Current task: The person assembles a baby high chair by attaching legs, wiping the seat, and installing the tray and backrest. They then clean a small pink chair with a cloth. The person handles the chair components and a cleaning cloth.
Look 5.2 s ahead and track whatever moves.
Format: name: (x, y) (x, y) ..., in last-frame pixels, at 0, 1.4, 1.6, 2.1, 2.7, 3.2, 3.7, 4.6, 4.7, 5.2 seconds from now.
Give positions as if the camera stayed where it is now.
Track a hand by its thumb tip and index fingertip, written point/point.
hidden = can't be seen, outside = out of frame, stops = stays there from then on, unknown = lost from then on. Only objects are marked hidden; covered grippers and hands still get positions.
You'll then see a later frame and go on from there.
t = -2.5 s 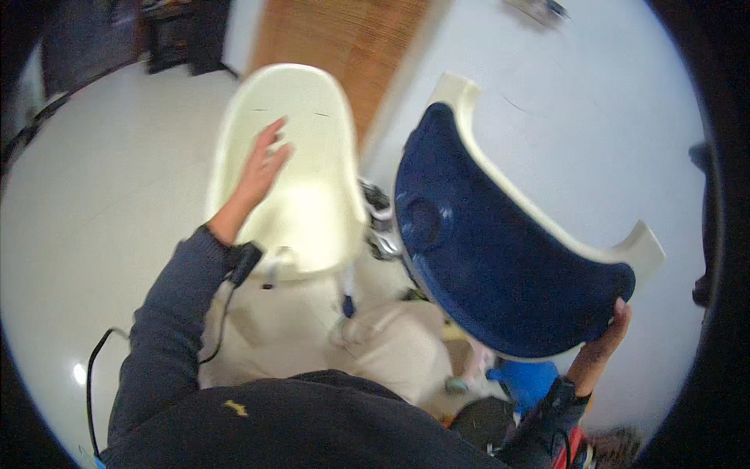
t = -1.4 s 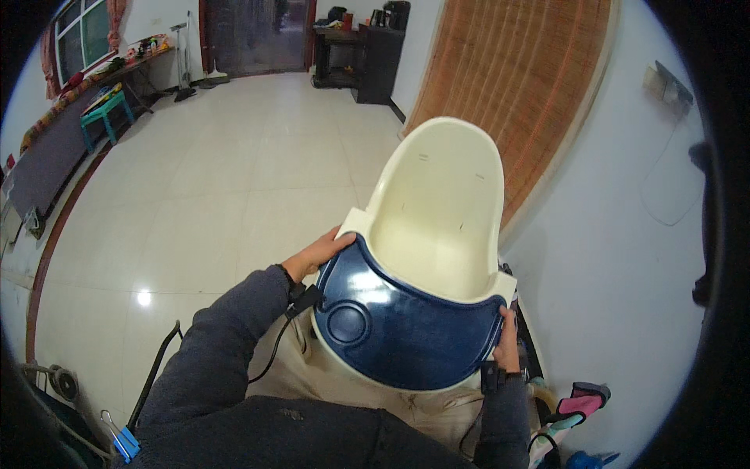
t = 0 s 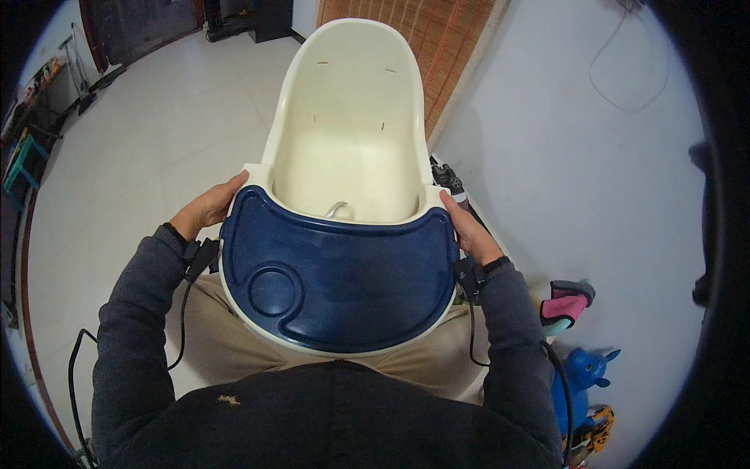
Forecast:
navy and cream high chair tray: (340, 281) (346, 276) (344, 275) (341, 281) (343, 278) (337, 253) (341, 256) (338, 257) (338, 260) (341, 263)
cream plastic high chair: (347, 152) (347, 152) (347, 152) (347, 152) (347, 152) (347, 152) (347, 152) (340, 133) stops
left hand: (245, 171)/(258, 184) (251, 165)/(260, 189) (249, 165)/(260, 184) (247, 167)/(259, 178) (245, 162)/(260, 175) (242, 142)/(254, 152) (251, 139)/(260, 151) (246, 140)/(255, 149) (245, 141)/(252, 153) (247, 140)/(251, 156)
right hand: (443, 191)/(430, 201) (444, 180)/(430, 195) (444, 180)/(426, 193) (442, 184)/(428, 194) (440, 176)/(428, 190) (426, 155)/(413, 166) (435, 160)/(423, 172) (433, 157)/(419, 171) (434, 157)/(422, 172) (436, 161)/(430, 172)

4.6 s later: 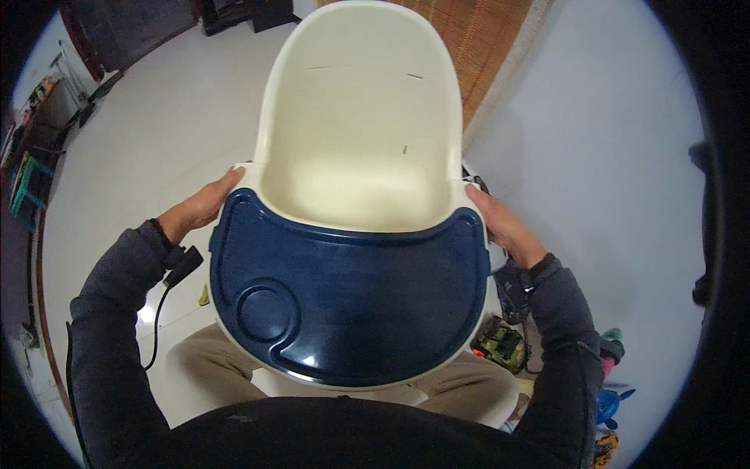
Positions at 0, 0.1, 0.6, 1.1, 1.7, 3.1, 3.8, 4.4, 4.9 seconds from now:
navy and cream high chair tray: (349, 303) (349, 304) (353, 306) (358, 313) (354, 318) (389, 185) (386, 199) (448, 223) (430, 229)
cream plastic high chair: (357, 158) (359, 159) (356, 157) (366, 165) (365, 170) (377, 102) (374, 110) (412, 121) (399, 115)
left hand: (243, 165)/(260, 164) (242, 165)/(257, 168) (245, 163)/(256, 171) (241, 164)/(252, 175) (240, 165)/(248, 173) (350, 85)/(338, 74) (353, 94)/(340, 88) (338, 97)/(327, 69) (369, 145)/(376, 138)
right hand: (471, 186)/(452, 196) (472, 187)/(456, 197) (474, 189)/(465, 193) (481, 186)/(460, 191) (475, 186)/(453, 196) (321, 146)/(358, 113) (331, 157)/(352, 111) (467, 113)/(487, 109) (474, 136)/(503, 133)

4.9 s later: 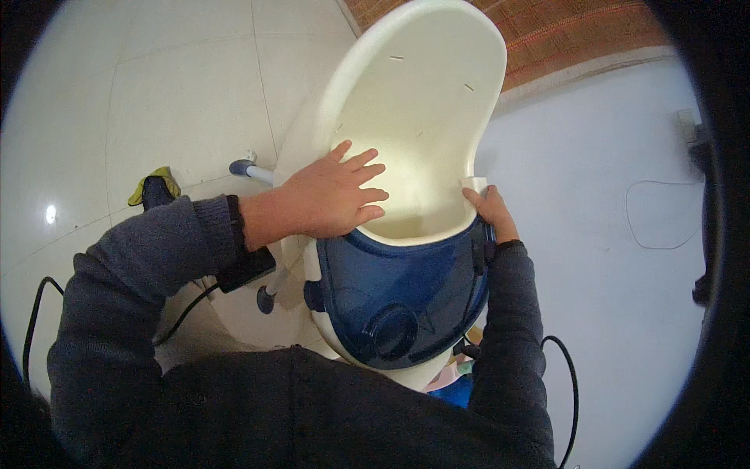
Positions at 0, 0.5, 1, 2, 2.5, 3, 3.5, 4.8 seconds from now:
navy and cream high chair tray: (402, 293) (399, 291) (400, 296) (377, 283) (305, 212) (202, 182) (185, 145) (181, 135)
cream plastic high chair: (401, 152) (398, 151) (398, 152) (393, 150) (387, 115) (350, 118) (344, 112) (345, 95)
left hand: (377, 210)/(380, 192) (366, 203)/(369, 192) (363, 204)/(370, 194) (331, 174)/(318, 127) (271, 87)/(270, 62) (371, 207)/(359, 133) (365, 209)/(349, 155) (348, 243)/(368, 147)
right hand: (463, 191)/(486, 190) (461, 191)/(480, 190) (464, 188)/(476, 191) (488, 233)/(473, 229) (440, 256)/(428, 238) (311, 238)/(300, 227) (319, 229)/(307, 222) (376, 199)/(338, 205)

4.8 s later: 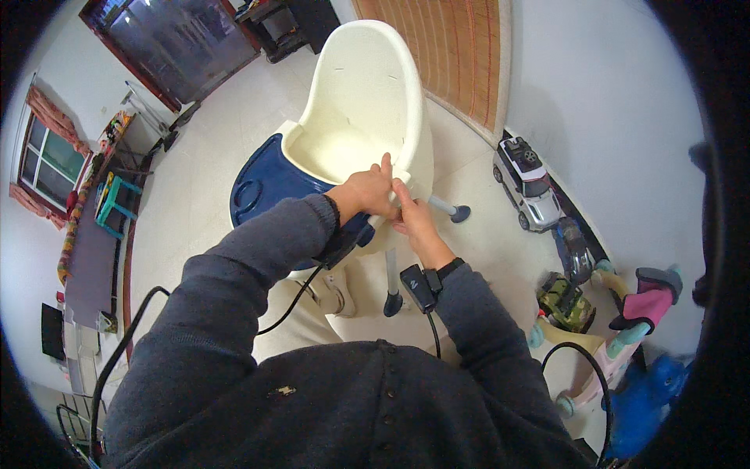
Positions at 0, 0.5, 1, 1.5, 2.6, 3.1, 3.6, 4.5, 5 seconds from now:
navy and cream high chair tray: (287, 197) (345, 205) (368, 192) (320, 178) (295, 180) stops
cream plastic high chair: (366, 135) (372, 114) (411, 113) (425, 139) (390, 165) stops
navy seat cushion with gray straps: hidden hidden hidden hidden (551, 467) hidden hidden (358, 36) (319, 93)
left hand: (396, 220)/(383, 155) (274, 188)/(247, 179) (289, 169)/(275, 161) (355, 255)/(365, 216) (258, 298)/(256, 296) (272, 298)/(272, 297) (271, 318)/(271, 318) (250, 370)/(253, 372) (211, 164)/(239, 147)
right hand: (396, 181)/(396, 202) (441, 146)/(436, 163) (455, 162)/(452, 176) (397, 220)/(397, 227) (548, 435)/(576, 452) unknown

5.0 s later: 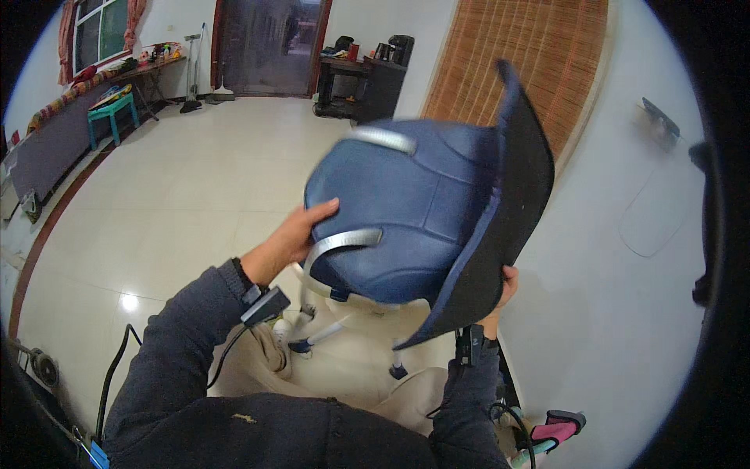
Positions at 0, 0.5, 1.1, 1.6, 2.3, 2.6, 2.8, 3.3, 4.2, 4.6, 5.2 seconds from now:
navy seat cushion with gray straps: (439, 211) (426, 208) (473, 211) (486, 228) (421, 234) (423, 230) (418, 233) (429, 243) (435, 253) (437, 248) (427, 253)
left hand: (329, 196)/(343, 197) (336, 109)/(336, 99) (455, 92)/(468, 73) (439, 191)/(444, 175) (413, 292)/(419, 269) (401, 289)/(416, 270) (394, 288)/(415, 267) (377, 293)/(387, 286) (397, 237)/(387, 233) (353, 282)/(353, 285) (397, 246)/(406, 239)
right hand: (506, 269)/(492, 249) (544, 299)/(519, 273) (553, 255)/(573, 211) (553, 205)/(558, 200) (445, 188)/(445, 169) (456, 172)/(458, 156) (461, 181)/(462, 168) (480, 217)/(485, 210) (484, 249)/(494, 244) (474, 248)/(484, 241) (468, 261)/(479, 252)

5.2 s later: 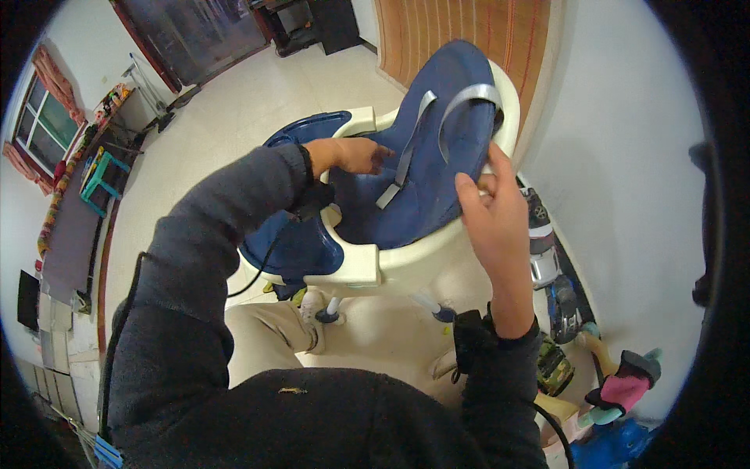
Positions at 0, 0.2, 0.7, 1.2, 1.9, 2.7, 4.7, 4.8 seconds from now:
cream plastic high chair: (410, 217) (410, 217) (409, 203) (386, 208) (383, 229) (374, 229) (418, 213) (418, 213)
navy seat cushion with gray straps: (416, 170) (429, 169) (408, 165) (408, 165) (380, 148) (395, 169) (403, 130) (409, 130)
left hand: (379, 172)/(392, 156) (411, 137)/(412, 112) (394, 276)/(410, 218) (339, 278)/(365, 237) (354, 151)/(349, 103) (339, 136)/(334, 164) (434, 187)/(442, 175) (444, 198)/(452, 181)
right hand: (464, 179)/(482, 154) (508, 166)/(524, 148) (493, 156)/(484, 167) (452, 182)/(454, 195) (470, 189)/(467, 180) (477, 176)/(471, 161) (505, 204)/(488, 184) (510, 209)/(493, 183)

